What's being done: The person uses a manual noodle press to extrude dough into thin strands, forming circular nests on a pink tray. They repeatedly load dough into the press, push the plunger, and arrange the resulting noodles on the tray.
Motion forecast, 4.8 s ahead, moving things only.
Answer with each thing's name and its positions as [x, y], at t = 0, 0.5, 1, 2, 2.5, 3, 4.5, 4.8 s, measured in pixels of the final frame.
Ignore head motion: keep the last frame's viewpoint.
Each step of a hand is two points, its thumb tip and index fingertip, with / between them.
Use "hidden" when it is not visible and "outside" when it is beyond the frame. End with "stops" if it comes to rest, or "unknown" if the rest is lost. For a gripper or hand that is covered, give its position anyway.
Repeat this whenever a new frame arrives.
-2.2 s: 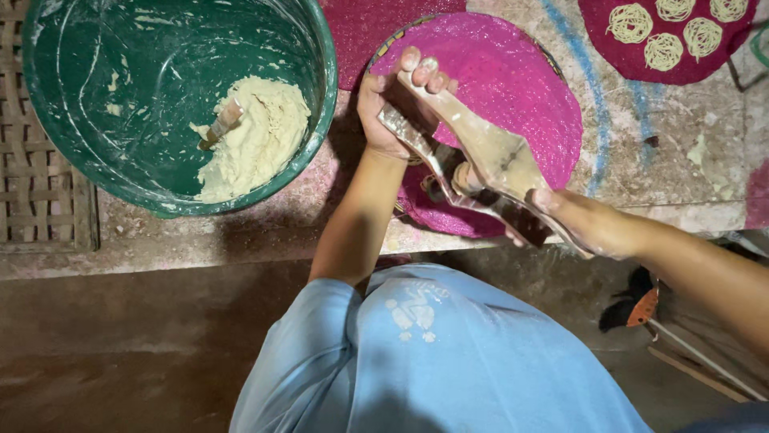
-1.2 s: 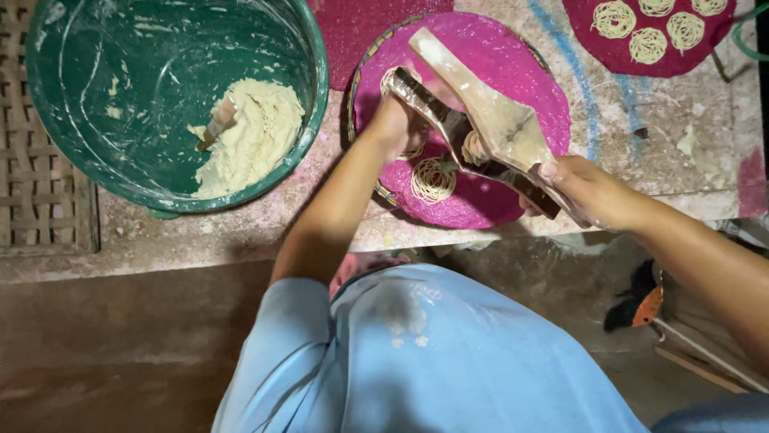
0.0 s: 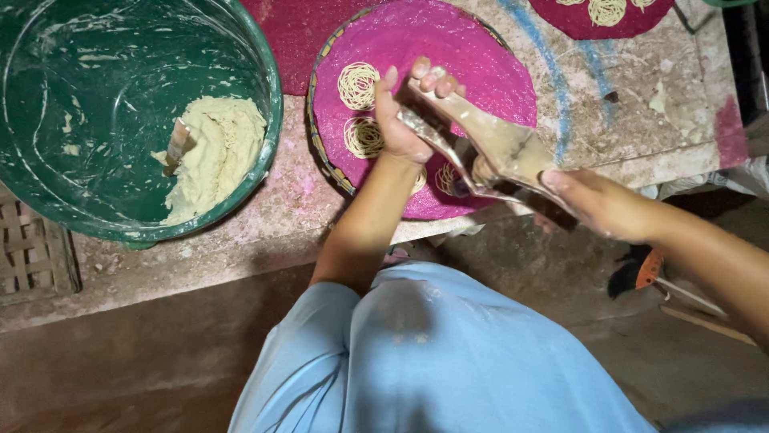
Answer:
wooden noodle press: [499, 154] [505, 146] [512, 120] [453, 90] [455, 79] [456, 53] [536, 93] [533, 88]
left hand: [392, 67]/[415, 81] [396, 58]/[421, 70] [441, 117]/[456, 119] [337, 14]/[368, 37] [335, 1]/[370, 21] [402, 41]/[428, 69] [419, 11]/[449, 34] [470, 51]/[498, 74]
right hand: [555, 175]/[544, 215] [558, 165]/[559, 213] [559, 153]/[551, 180] [499, 106]/[510, 142] [502, 88]/[514, 123] [499, 74]/[500, 102] [581, 105]/[590, 132] [581, 106]/[589, 139]

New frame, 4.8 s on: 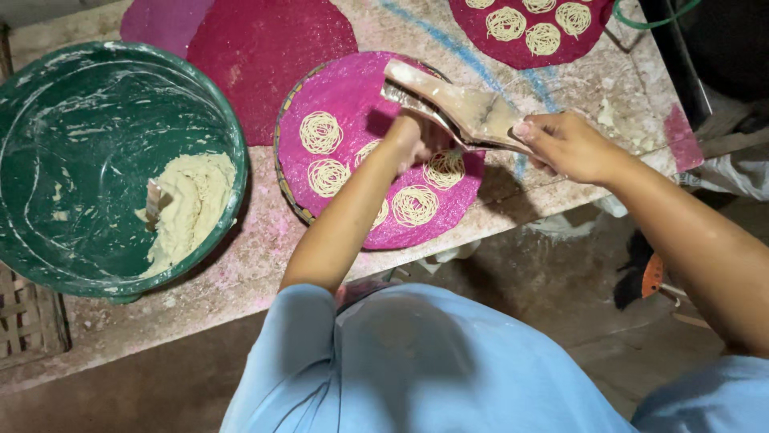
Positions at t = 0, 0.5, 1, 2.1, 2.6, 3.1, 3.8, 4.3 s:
wooden noodle press: [475, 118] [465, 109] [431, 107] [456, 64] [337, 120] [137, 358] [41, 202] [41, 228]
wooden spatula: [155, 203] [155, 203] [155, 203] [155, 203] [155, 203] [155, 203] [155, 203] [211, 189]
left hand: [419, 91]/[449, 107] [400, 72]/[414, 74] [344, 53]/[354, 78] [400, 74]/[416, 85] [367, 134]/[376, 94] [130, 334]/[179, 304] [85, 233]/[97, 218] [71, 221]/[51, 210]
right hand: [518, 130]/[534, 158] [510, 121]/[515, 155] [466, 107]/[481, 129] [493, 75]/[494, 95] [407, 172]/[431, 125] [175, 356]/[222, 327] [113, 157]/[51, 142] [243, 191]/[229, 182]

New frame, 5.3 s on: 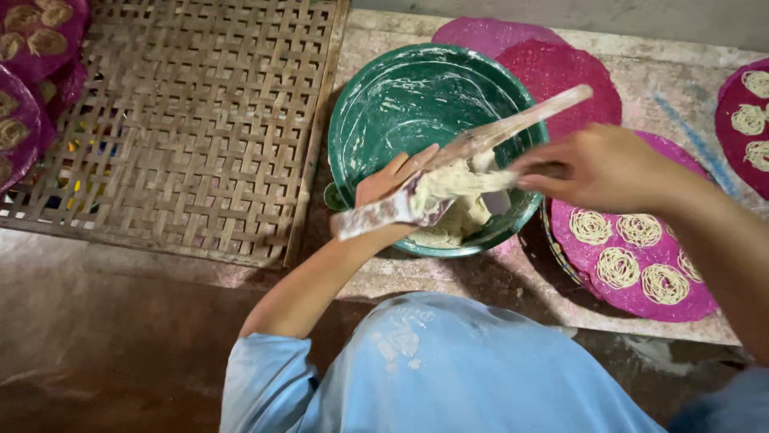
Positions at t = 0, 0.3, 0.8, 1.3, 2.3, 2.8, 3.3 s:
wooden noodle press: [427, 186] [420, 186] [399, 163] [374, 111] [388, 164] [385, 157] [348, 105]
wooden spatula: [499, 179] [447, 201] [433, 171] [426, 177] [441, 166] [442, 171] [425, 183]
scoop of pale dough: [447, 182] [420, 186] [401, 159] [377, 120] [390, 170] [386, 162] [351, 112]
left hand: [439, 204]/[434, 152] [436, 210]/[434, 179] [410, 179]/[397, 137] [405, 136]/[370, 83] [411, 184]/[412, 164] [391, 173]/[389, 145] [362, 127]/[335, 90]
right hand: [526, 189]/[519, 178] [484, 202]/[461, 186] [478, 183]/[453, 162] [464, 192]/[453, 168] [502, 172]/[477, 155] [477, 183]/[464, 169] [460, 202]/[449, 183]

